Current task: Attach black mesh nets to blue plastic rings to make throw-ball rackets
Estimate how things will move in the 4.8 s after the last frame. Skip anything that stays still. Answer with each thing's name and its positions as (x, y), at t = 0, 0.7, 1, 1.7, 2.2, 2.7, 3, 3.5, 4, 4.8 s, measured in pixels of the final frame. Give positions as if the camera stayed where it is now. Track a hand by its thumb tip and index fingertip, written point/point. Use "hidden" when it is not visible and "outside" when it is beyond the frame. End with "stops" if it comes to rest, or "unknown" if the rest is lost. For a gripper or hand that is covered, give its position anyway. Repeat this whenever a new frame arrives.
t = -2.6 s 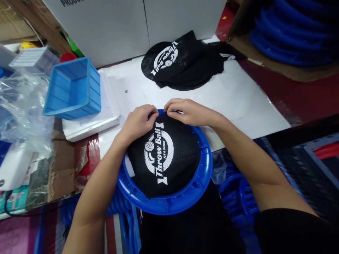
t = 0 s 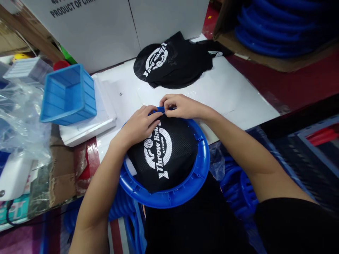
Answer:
blue plastic ring: (164, 157) (170, 156) (173, 157) (173, 158) (173, 158) (174, 159) (174, 159) (173, 159) (172, 159) (172, 161)
black mesh net with white logo: (162, 152) (169, 149) (171, 149) (172, 151) (172, 150) (172, 152) (173, 152) (172, 152) (172, 152) (173, 155)
left hand: (158, 122)/(164, 116) (155, 135)/(154, 123) (150, 127)/(149, 126) (152, 127)/(151, 129) (149, 125)/(149, 127) (147, 129)/(146, 131) (146, 128)/(145, 131) (147, 128)/(146, 131) (149, 127)/(152, 128) (153, 131)/(161, 132)
right hand: (167, 114)/(169, 115) (163, 129)/(152, 126) (165, 128)/(161, 123) (162, 118)/(159, 119) (162, 118)/(163, 119) (168, 124)/(167, 126) (168, 124)/(167, 126) (165, 117)/(162, 120) (165, 115)/(161, 119) (170, 120)/(167, 123)

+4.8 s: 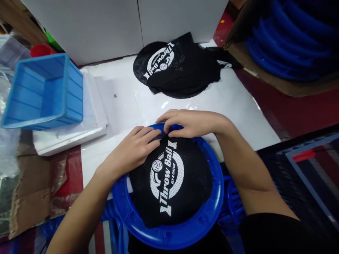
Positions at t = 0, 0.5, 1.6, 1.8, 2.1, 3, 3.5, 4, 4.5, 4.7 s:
left hand: (149, 145)/(158, 147) (149, 145)/(157, 146) (148, 142)/(153, 142) (150, 138)/(152, 139) (154, 138)/(153, 139) (155, 132)/(154, 134) (154, 131)/(152, 133) (150, 136)/(148, 138) (146, 135)/(146, 138) (144, 136)/(141, 138)
right hand: (170, 135)/(166, 139) (182, 131)/(180, 133) (170, 132)/(166, 134) (166, 133)/(166, 137) (166, 132)/(166, 136) (165, 129)/(165, 131) (164, 129)/(164, 132) (152, 135)/(152, 137) (152, 131)/(150, 134) (159, 129)/(158, 132)

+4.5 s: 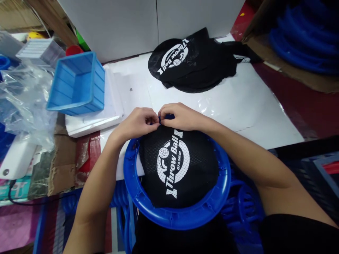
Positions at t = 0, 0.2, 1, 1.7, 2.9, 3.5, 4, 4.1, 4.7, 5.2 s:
blue plastic ring: (177, 171) (179, 172) (180, 170) (181, 170) (180, 163) (179, 162) (179, 161) (179, 161) (180, 161) (183, 169)
black mesh net with white logo: (177, 164) (179, 163) (180, 162) (179, 162) (179, 155) (179, 155) (179, 152) (178, 153) (178, 154) (182, 160)
left hand: (157, 124)/(157, 127) (156, 125)/(153, 127) (158, 124)/(157, 126) (161, 124)/(157, 126) (164, 122)/(164, 119) (167, 117)/(167, 119) (163, 114)/(164, 115) (163, 114)/(164, 115) (162, 120)/(158, 119) (169, 141)/(168, 131)
right hand: (163, 122)/(161, 124) (170, 120)/(169, 123) (164, 121)/(165, 123) (164, 122)/(165, 124) (176, 111)/(173, 114) (173, 114)/(172, 116) (171, 110)/(171, 112) (170, 110)/(171, 112) (172, 112)/(170, 114) (174, 126)/(171, 124)

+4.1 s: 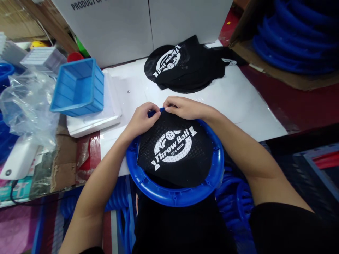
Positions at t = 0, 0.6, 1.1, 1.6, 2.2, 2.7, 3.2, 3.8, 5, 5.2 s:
blue plastic ring: (175, 157) (175, 157) (178, 163) (178, 162) (178, 161) (177, 161) (177, 162) (173, 165) stops
black mesh net with white logo: (174, 149) (174, 150) (177, 155) (177, 155) (176, 155) (176, 154) (176, 155) (172, 158) stops
left hand: (159, 113)/(159, 114) (158, 119)/(154, 118) (165, 139)/(164, 129) (161, 127)/(159, 126) (158, 122)/(154, 124) (156, 125)/(152, 125) (155, 127)/(151, 128) (156, 123)/(154, 125) (151, 124)/(156, 125) (153, 123)/(157, 122)
right hand: (165, 109)/(166, 112) (167, 111)/(165, 114) (168, 123)/(166, 122) (164, 122)/(161, 123) (162, 116)/(161, 119) (160, 116)/(158, 118) (160, 117)/(158, 119) (167, 117)/(159, 120) (159, 120)/(157, 124) (162, 117)/(161, 121)

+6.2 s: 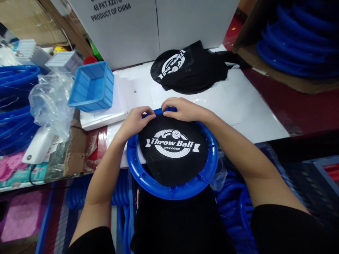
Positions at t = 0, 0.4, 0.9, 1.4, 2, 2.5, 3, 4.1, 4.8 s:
left hand: (155, 115)/(154, 118) (153, 116)/(154, 118) (154, 116)/(155, 119) (154, 114)/(153, 118) (155, 114)/(155, 116) (152, 125)/(145, 124) (154, 121)/(151, 123) (153, 114)/(152, 116) (154, 116)/(152, 117)
right hand: (164, 114)/(163, 115) (163, 114)/(164, 115) (163, 113)/(163, 115) (163, 113)/(163, 114) (163, 113)/(162, 114) (169, 112)/(166, 114) (172, 110)/(169, 112) (162, 112)/(163, 114) (165, 113)/(164, 113)

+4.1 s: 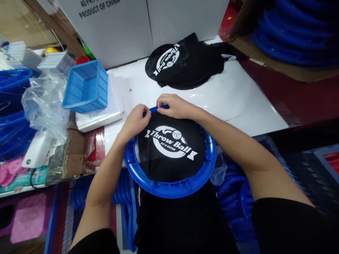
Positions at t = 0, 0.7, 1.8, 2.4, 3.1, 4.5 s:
left hand: (149, 112)/(149, 114) (151, 114)/(148, 115) (154, 114)/(155, 113) (162, 124)/(166, 113) (148, 123)/(142, 120) (150, 114)/(150, 116)
right hand: (159, 110)/(159, 111) (161, 110)/(160, 111) (173, 103)/(168, 106) (175, 113)/(174, 115) (162, 115)/(156, 109) (156, 113)/(154, 115)

